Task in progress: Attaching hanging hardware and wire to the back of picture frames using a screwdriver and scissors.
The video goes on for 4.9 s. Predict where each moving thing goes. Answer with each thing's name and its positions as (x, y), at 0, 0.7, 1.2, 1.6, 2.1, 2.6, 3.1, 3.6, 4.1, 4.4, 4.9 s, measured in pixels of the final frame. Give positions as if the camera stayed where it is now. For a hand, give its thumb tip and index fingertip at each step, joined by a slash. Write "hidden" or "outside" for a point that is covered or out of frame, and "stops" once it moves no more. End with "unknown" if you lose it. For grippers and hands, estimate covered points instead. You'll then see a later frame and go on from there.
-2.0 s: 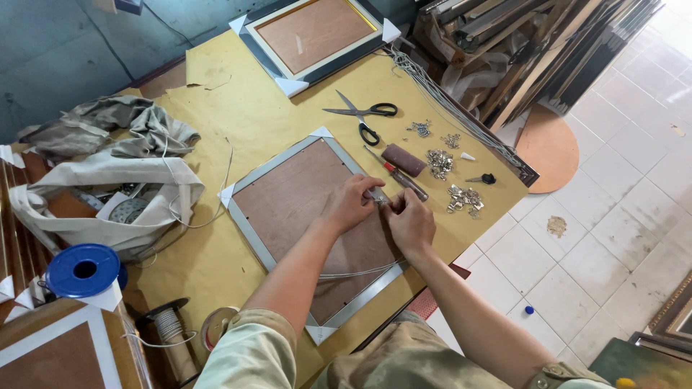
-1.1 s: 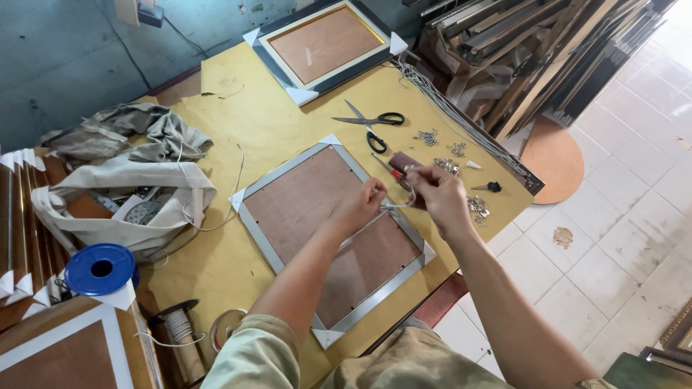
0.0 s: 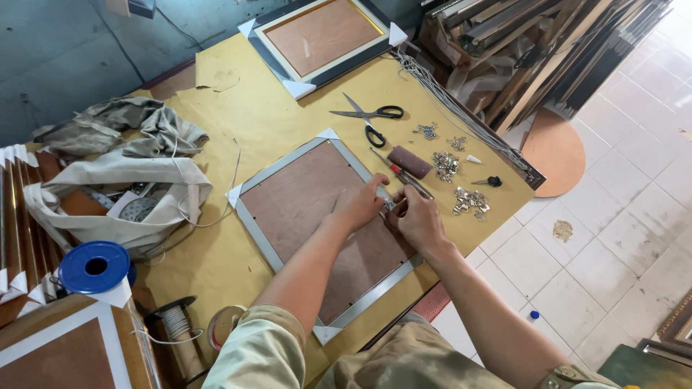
white hanging cord: (386, 207) (372, 215) (395, 197) (310, 267) (381, 242) (406, 274) (341, 266) (346, 267) (350, 262) (348, 275) (353, 276)
left hand: (381, 200)/(384, 186) (384, 179)/(375, 177) (392, 197)/(395, 159) (405, 196)/(398, 177) (391, 262)/(371, 251) (412, 290)/(393, 287) (391, 229)/(389, 223) (391, 220)/(383, 217) (389, 205)/(378, 200) (388, 211)/(387, 217) (407, 235)/(397, 245)
right hand: (389, 216)/(395, 204) (392, 191)/(392, 188) (402, 196)/(402, 194) (406, 192)/(404, 179) (408, 223)/(399, 218) (411, 234)/(404, 235) (395, 223)/(389, 214) (395, 210)/(387, 206) (400, 206)/(397, 184) (404, 189)/(399, 177) (376, 214)/(378, 203)

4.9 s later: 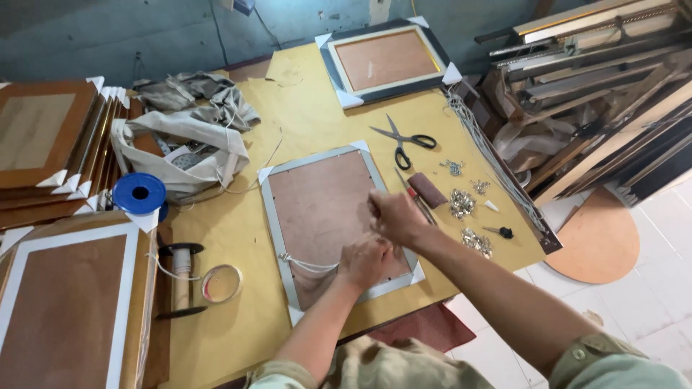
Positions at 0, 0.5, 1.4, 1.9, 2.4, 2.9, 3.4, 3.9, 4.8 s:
white hanging cord: (328, 267) (365, 241) (369, 242) (378, 248) (356, 259) (313, 277) (330, 220) stops
black-handled scissors: (399, 137) (400, 135) (361, 166) (392, 233) (381, 261) (370, 242) (364, 231) (400, 133) (397, 129)
roll of masking tape: (222, 284) (222, 284) (222, 284) (222, 284) (222, 284) (222, 284) (222, 284) (248, 258) (315, 193)
left hand: (391, 249)/(380, 256) (352, 226)/(345, 222) (371, 167)/(381, 166) (377, 231)/(374, 217) (358, 221)/(357, 234) (361, 220)/(364, 229) (336, 215)/(339, 217) (240, 260)/(232, 255) (332, 201)/(328, 188)
right hand: (370, 222)/(375, 214) (403, 164)/(413, 150) (372, 193)/(386, 173) (387, 259)/(384, 254) (387, 270)/(380, 295) (370, 242)/(372, 272) (350, 246)/(365, 256) (397, 150)/(405, 142) (338, 189)/(328, 159)

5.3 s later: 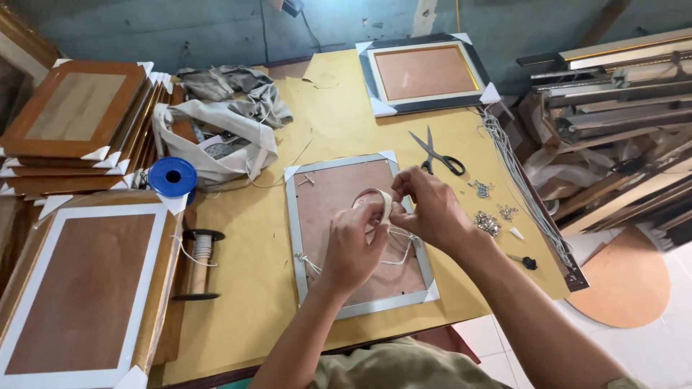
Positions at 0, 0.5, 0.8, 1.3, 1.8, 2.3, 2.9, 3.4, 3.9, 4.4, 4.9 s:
white hanging cord: (387, 263) (387, 263) (387, 263) (387, 263) (387, 263) (387, 263) (387, 263) (387, 263) (381, 251) (375, 249) (373, 252)
roll of masking tape: (373, 207) (373, 200) (378, 192) (381, 207) (372, 211) (370, 212) (327, 222) (253, 241) stops
small piece of masking tape: hidden hidden hidden hidden (381, 190) (379, 194) (418, 178) (412, 208) (399, 225) (393, 231) (394, 231)
left hand: (388, 225)/(391, 212) (380, 219)/(383, 200) (387, 214)/(391, 195) (392, 217)/(391, 223) (371, 217)/(381, 209) (374, 212)/(381, 217) (338, 240)/(339, 236) (387, 233)/(387, 213) (385, 235)/(382, 233) stops
right hand: (389, 209)/(394, 188) (401, 192)/(398, 175) (401, 187)/(402, 187) (379, 199)/(397, 194) (383, 190)/(381, 190) (368, 209)/(375, 196) (417, 171)/(420, 177) (409, 210)/(413, 205) (399, 229)/(400, 215) (394, 238)/(392, 223) (393, 240)/(386, 223)

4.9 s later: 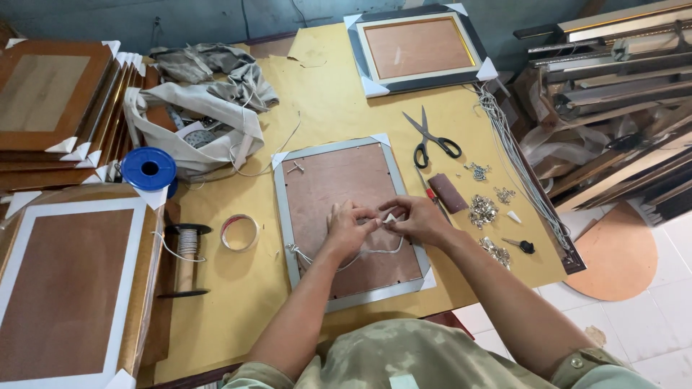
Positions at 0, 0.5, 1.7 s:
white hanging cord: (368, 251) (391, 236) (313, 262)
left hand: (379, 223)/(377, 220) (388, 240)/(380, 241) (379, 222)/(381, 227)
right hand: (388, 226)/(381, 209) (396, 223)/(388, 207) (387, 242)/(388, 228)

